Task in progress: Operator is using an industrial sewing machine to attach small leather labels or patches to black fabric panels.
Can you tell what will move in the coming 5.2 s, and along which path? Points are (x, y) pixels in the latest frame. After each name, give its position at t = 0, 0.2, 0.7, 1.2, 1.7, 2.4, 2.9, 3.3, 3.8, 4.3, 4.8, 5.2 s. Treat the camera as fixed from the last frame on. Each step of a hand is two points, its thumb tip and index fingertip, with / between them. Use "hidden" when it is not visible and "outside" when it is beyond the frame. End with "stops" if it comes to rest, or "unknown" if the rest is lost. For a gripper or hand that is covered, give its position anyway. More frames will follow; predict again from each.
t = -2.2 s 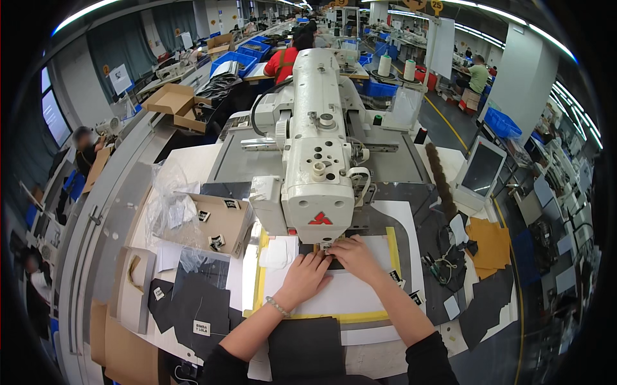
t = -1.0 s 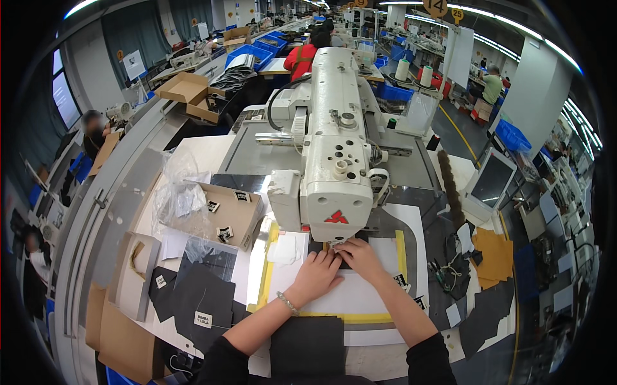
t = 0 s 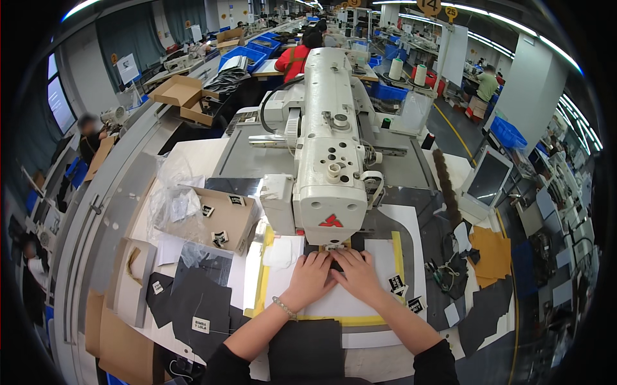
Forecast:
black fabric panel with white label: (334, 260) (329, 262) (328, 262) (328, 263) (327, 263) (325, 255) (328, 257) (322, 262) (321, 262) (323, 264) (321, 255) (320, 256)
left hand: (333, 279)/(331, 255) (329, 278)/(321, 248) (329, 277)/(316, 241) (329, 278)/(315, 242) (328, 277)/(315, 241) (322, 267)/(309, 239) (317, 274)/(313, 247) (317, 274)/(323, 253) (310, 263)/(318, 255) (312, 263)/(324, 256) (304, 254)/(316, 249) (302, 257)/(308, 248)
right hand: (334, 271)/(335, 253) (334, 270)/(333, 252) (339, 270)/(333, 254) (342, 269)/(333, 255) (342, 271)/(333, 255) (344, 262)/(336, 248) (347, 267)/(343, 258) (334, 273)/(332, 263) (333, 272)/(333, 262) (336, 275)/(336, 268) (339, 262)/(340, 258) (339, 260)/(337, 256)

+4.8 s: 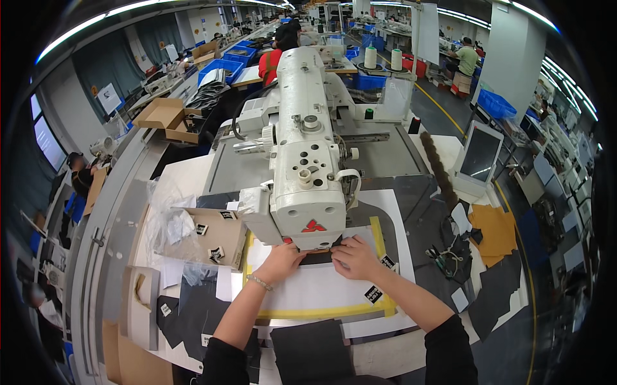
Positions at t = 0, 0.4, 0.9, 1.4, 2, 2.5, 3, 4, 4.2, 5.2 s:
black fabric panel with white label: (317, 257) (316, 258) (329, 258) (333, 259) (328, 267) (318, 295) (316, 295) (308, 314) (308, 314) (282, 291)
green-handled thread snips: (435, 260) (435, 260) (435, 260) (435, 260) (435, 260) (435, 260) (438, 254) (330, 281) (330, 281) (401, 263)
left hand: (301, 259)/(312, 251) (299, 261)/(304, 252) (302, 272)/(304, 271) (309, 271)/(311, 270) (309, 294)/(316, 288) (322, 337)/(326, 323) (307, 328)/(312, 323) (319, 347)/(328, 338) (318, 347)/(327, 338) (262, 303)/(260, 298)
right hand: (336, 262)/(336, 258) (336, 260)/(333, 256) (349, 264)/(351, 264) (351, 269)/(354, 263) (361, 285)/(354, 280) (410, 276)/(417, 268) (437, 264)/(441, 256) (345, 278)/(331, 274) (345, 279)/(331, 275) (407, 262)/(408, 249)

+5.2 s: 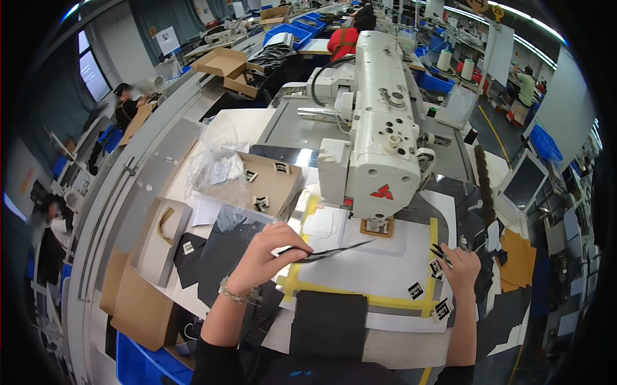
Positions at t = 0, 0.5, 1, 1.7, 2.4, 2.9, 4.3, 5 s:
black fabric panel with white label: (323, 253) (228, 269) (231, 270) (243, 280) outside outside hidden hidden
stack of labeled black fabric panels: (224, 269) (224, 269) (237, 285) (247, 294) outside outside hidden hidden
green-handled thread snips: (442, 255) (448, 264) (463, 251) hidden hidden hidden (458, 268) (458, 268)
small white backing sheet: hidden hidden hidden hidden hidden (311, 229) (308, 193) (367, 256)
left hand: (305, 259)/(303, 254) (195, 296)/(194, 285) (227, 285)/(203, 259) (240, 303)/(230, 296) outside (138, 312)/(121, 307) (320, 218)/(325, 210) (357, 260)/(363, 255)
right hand: (439, 260)/(444, 247) (447, 268)/(453, 254) (454, 269)/(461, 253) (292, 329)/(278, 315) (347, 310)/(338, 293) (389, 293)/(387, 278) (366, 293)/(364, 285) (376, 260)/(375, 256)

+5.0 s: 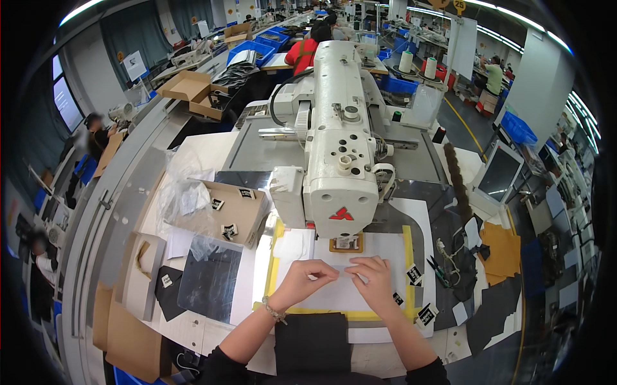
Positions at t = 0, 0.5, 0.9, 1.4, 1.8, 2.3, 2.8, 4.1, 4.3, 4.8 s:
small white backing sheet: (339, 273) (345, 263) (340, 259) hidden hidden hidden hidden hidden hidden hidden
plain black fabric panel: (312, 344) (312, 344) (312, 344) (312, 344) (312, 344) (312, 344) (312, 344) (318, 346) (317, 344) (391, 277)
left hand: (330, 278)/(335, 273) (335, 270)/(342, 265) (336, 280)/(341, 261) (353, 278)/(349, 250) (360, 274)/(352, 246) (363, 273)/(351, 247) (357, 268)/(350, 247) (327, 328)/(332, 318) (325, 331)/(329, 325) (369, 322)/(387, 291)
right hand: (350, 276)/(348, 272) (348, 281)/(349, 269) (343, 281)/(347, 261) (340, 277)/(344, 259) (342, 276)/(345, 259) (343, 276)/(346, 260) (342, 280)/(348, 263) (345, 342)/(347, 326) (347, 350)/(341, 340) (398, 295)/(412, 267)

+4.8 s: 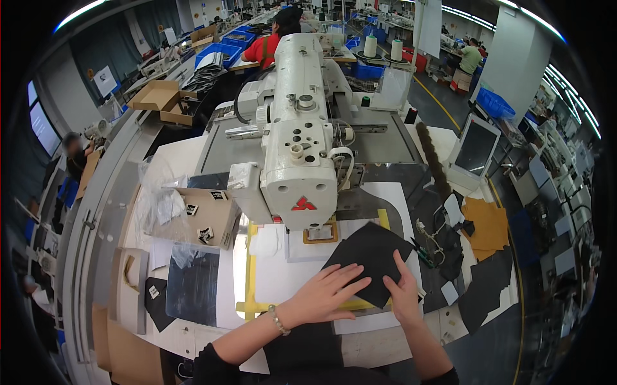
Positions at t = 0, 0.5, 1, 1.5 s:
plain black fabric panel: (369, 263) (374, 254) (353, 237) (320, 240)
left hand: (353, 311)/(366, 278) (332, 275)/(340, 269) (317, 267)/(327, 259) (297, 264)/(304, 253)
right hand: (381, 281)/(393, 251) (384, 277)/(396, 239) (369, 253)/(375, 215) (346, 254)/(341, 244)

